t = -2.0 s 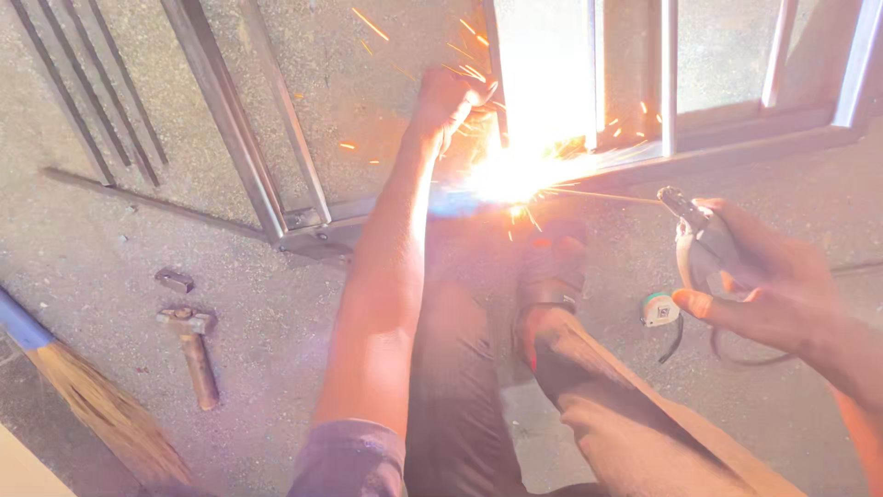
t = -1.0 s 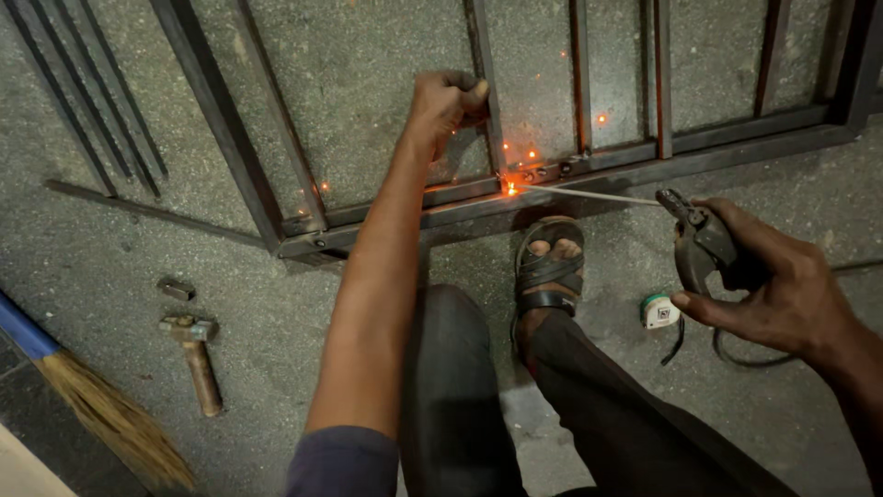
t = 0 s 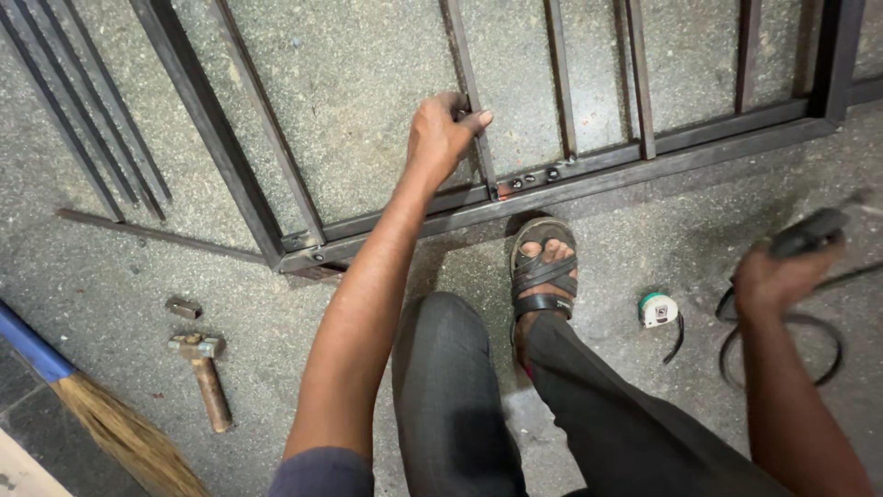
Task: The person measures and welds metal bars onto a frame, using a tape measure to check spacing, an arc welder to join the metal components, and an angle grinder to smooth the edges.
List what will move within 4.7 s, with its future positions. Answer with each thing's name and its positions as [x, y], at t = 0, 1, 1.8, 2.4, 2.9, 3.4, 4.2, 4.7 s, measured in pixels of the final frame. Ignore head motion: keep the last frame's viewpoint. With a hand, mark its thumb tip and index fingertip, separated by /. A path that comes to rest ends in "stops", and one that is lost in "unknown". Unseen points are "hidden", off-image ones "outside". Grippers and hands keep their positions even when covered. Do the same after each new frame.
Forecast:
black welding electrode holder: [807, 233] [781, 217] stops
white and green tape measure: [658, 309] [635, 301] [539, 236] [643, 136] [617, 130] [620, 125] stops
left hand: [487, 117]/[466, 111] [535, 258]/[530, 259] [531, 225]/[517, 228] [355, 200]/[363, 203] stops
right hand: [762, 243]/[839, 227] [618, 298]/[629, 280] [536, 245]/[524, 212] [654, 145]/[648, 133] [617, 149]/[609, 136] stops

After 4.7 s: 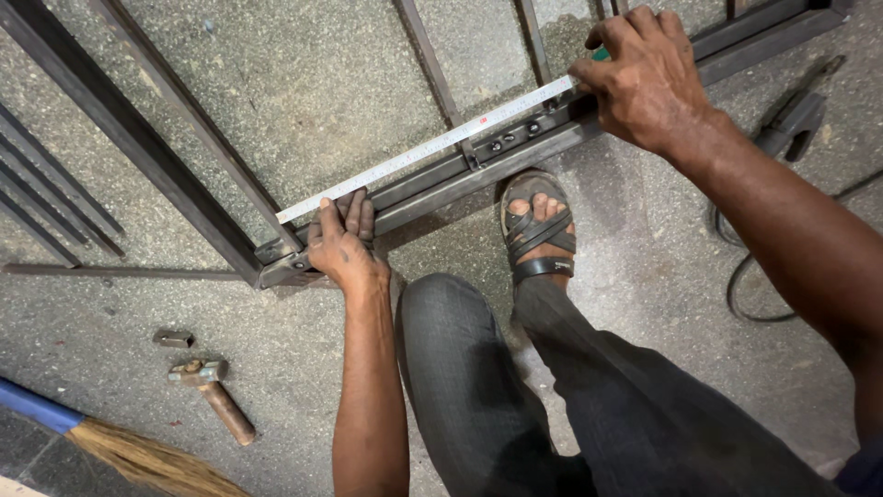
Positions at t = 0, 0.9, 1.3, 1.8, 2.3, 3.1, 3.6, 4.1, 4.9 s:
white and green tape measure: [600, 62] [596, 189] [598, 185] [594, 183] [595, 186] [596, 185] [604, 217] [608, 217] outside
left hand: [324, 202]/[332, 200] [321, 193]/[339, 193] [341, 177]/[347, 181] [379, 159]/[371, 164] [391, 161]/[377, 166] [392, 159]/[375, 164] [391, 161]/[371, 166] [361, 129]/[353, 128] outside
right hand: [595, 84]/[580, 77] [599, 212]/[590, 199] [605, 214]/[590, 191] [601, 212]/[591, 186] [595, 214]/[591, 184] [590, 210]/[589, 182] [564, 162]/[564, 136] [611, 240]/[619, 192] outside

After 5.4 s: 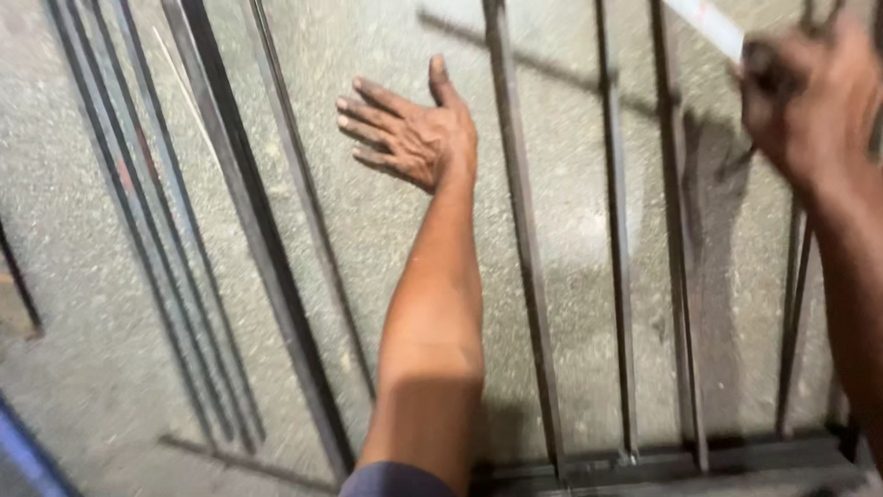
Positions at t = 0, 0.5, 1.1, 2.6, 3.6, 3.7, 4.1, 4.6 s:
white and green tape measure: [766, 66] outside outside outside outside outside outside outside
left hand: [433, 79]/[359, 96] [446, 79]/[359, 90] [452, 89]/[369, 101] stops
right hand: [744, 99]/[752, 77] outside outside outside outside outside outside outside

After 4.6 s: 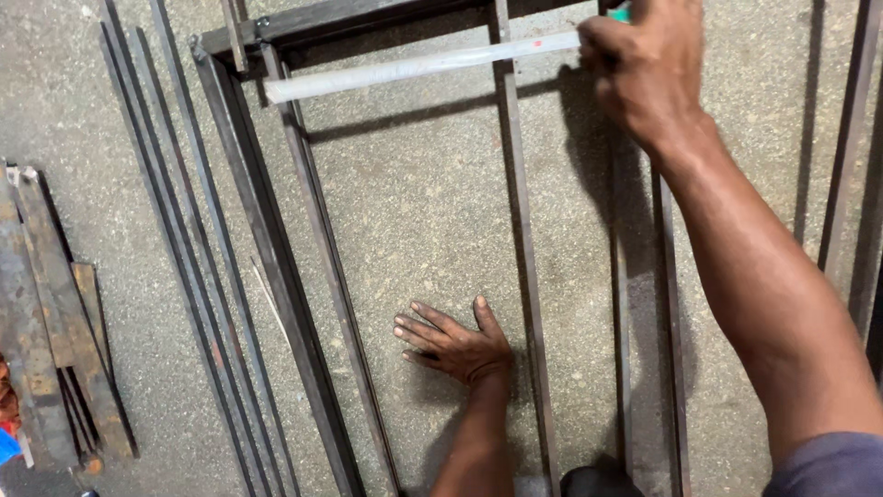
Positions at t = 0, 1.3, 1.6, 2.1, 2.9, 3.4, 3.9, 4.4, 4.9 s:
white and green tape measure: [614, 26] outside outside outside outside outside outside hidden hidden
right hand: [605, 47]/[593, 43] outside outside outside outside outside outside outside outside

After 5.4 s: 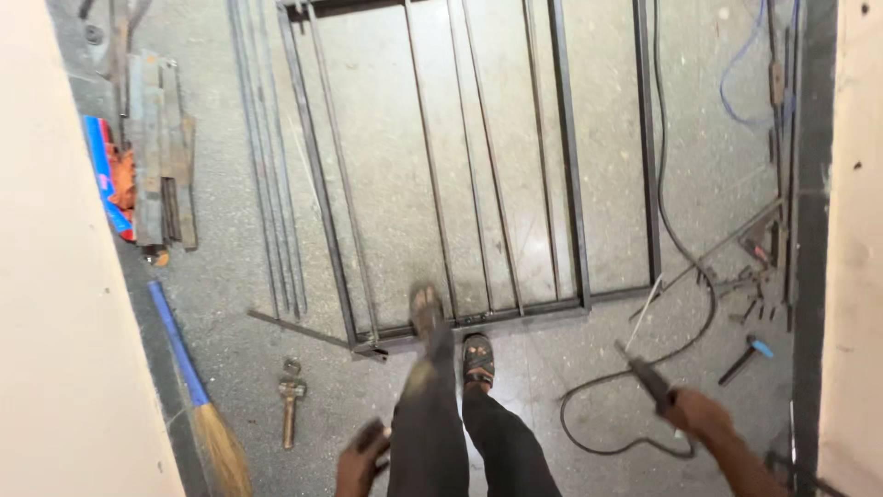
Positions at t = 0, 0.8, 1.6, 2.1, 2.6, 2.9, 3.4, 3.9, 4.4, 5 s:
black welding electrode holder: [651, 382] [594, 80] stops
white and green tape measure: hidden hidden hidden [514, 74] [487, 71] stops
left hand: [392, 431]/[367, 438] [329, 230]/[314, 241] [386, 123]/[355, 100] [361, 46]/[350, 46] outside outside outside outside outside outside
right hand: [653, 411]/[667, 408] [585, 93]/[608, 94] [583, 87]/[602, 96] [521, 50]/[530, 51] outside outside outside [431, 5]/outside [482, 43]/[484, 34] [469, 22]/[470, 35]

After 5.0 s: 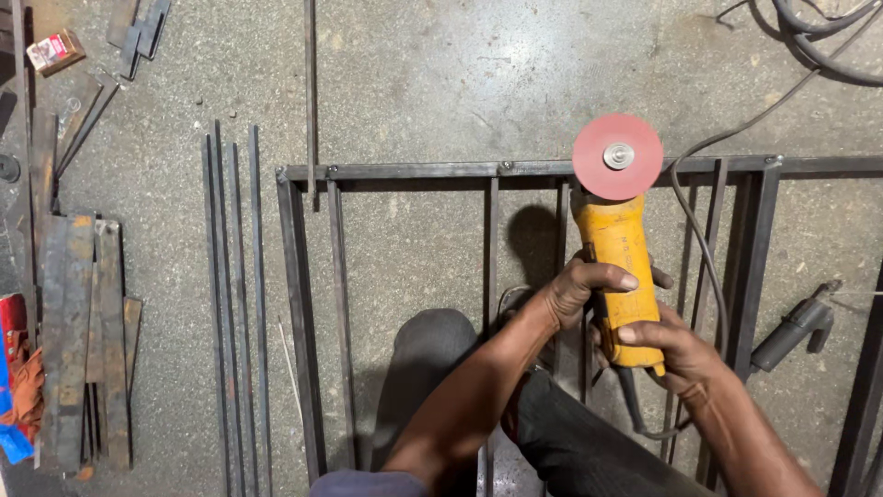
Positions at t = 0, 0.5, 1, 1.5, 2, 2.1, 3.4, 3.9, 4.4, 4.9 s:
yellow angle grinder: [617, 255] [601, 176] [594, 156] [589, 153] [584, 155] [584, 156] [596, 160] [590, 158] [585, 153] [582, 154]
left hand: [628, 280]/[654, 264] [652, 164]/[643, 175] [639, 140]/[624, 158] [629, 134]/[627, 145] [624, 137]/[631, 140] [621, 137]/[629, 140] [639, 141]/[640, 156] [628, 141]/[628, 159] [623, 133]/[622, 149] [621, 136]/[634, 146]
right hand: [629, 330]/[610, 303] [688, 220]/[668, 163] [675, 196]/[649, 134] [658, 194]/[641, 136] [657, 193]/[640, 141] [655, 190]/[639, 140] [678, 194]/[656, 141] [662, 191]/[644, 141] [660, 185]/[640, 134] [659, 193]/[643, 136]

